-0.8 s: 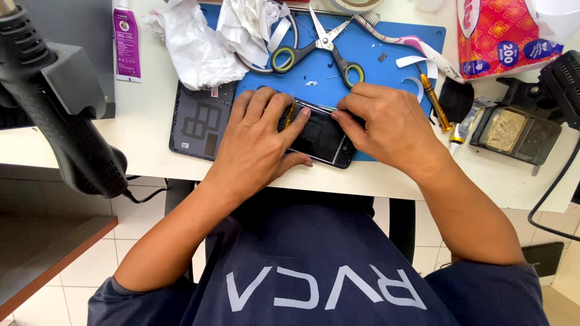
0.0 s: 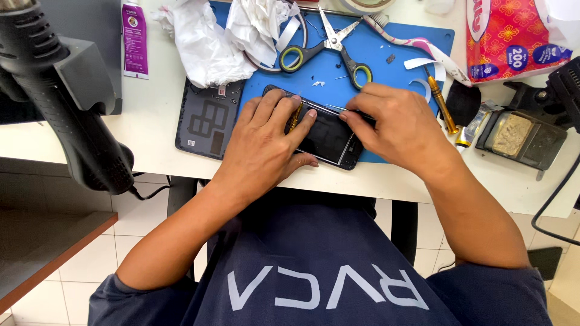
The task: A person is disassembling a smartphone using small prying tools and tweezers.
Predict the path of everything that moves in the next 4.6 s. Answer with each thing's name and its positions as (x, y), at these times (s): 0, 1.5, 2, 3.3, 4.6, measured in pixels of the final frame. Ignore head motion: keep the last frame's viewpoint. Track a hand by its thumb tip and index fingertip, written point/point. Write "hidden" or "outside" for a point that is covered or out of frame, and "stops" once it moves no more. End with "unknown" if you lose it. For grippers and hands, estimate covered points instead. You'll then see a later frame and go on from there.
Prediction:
metal tweezers with black handle: (347, 111) (357, 116) (345, 111) (341, 110) (364, 119)
right hand: (348, 114)/(353, 115) (353, 117)/(357, 119) (344, 113)/(348, 115) (342, 112)/(346, 114) (361, 119)/(366, 120)

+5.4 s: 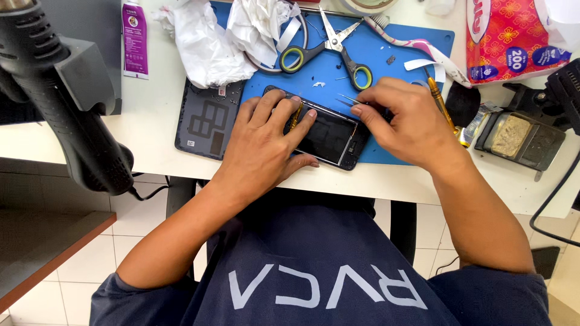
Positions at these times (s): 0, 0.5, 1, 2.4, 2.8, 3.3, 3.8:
metal tweezers with black handle: (361, 104) (370, 135) (371, 132) (366, 132) (376, 134) (373, 129) (369, 130)
left hand: (316, 164)/(311, 114) (317, 163)/(311, 114) (317, 162)/(310, 113) (314, 158)/(299, 112) stops
right hand: (357, 106)/(359, 107) (354, 140)/(349, 117) (353, 147)/(339, 113) (353, 142)/(338, 113) (362, 142)/(346, 117) (357, 139)/(341, 110) (354, 141)/(338, 112)

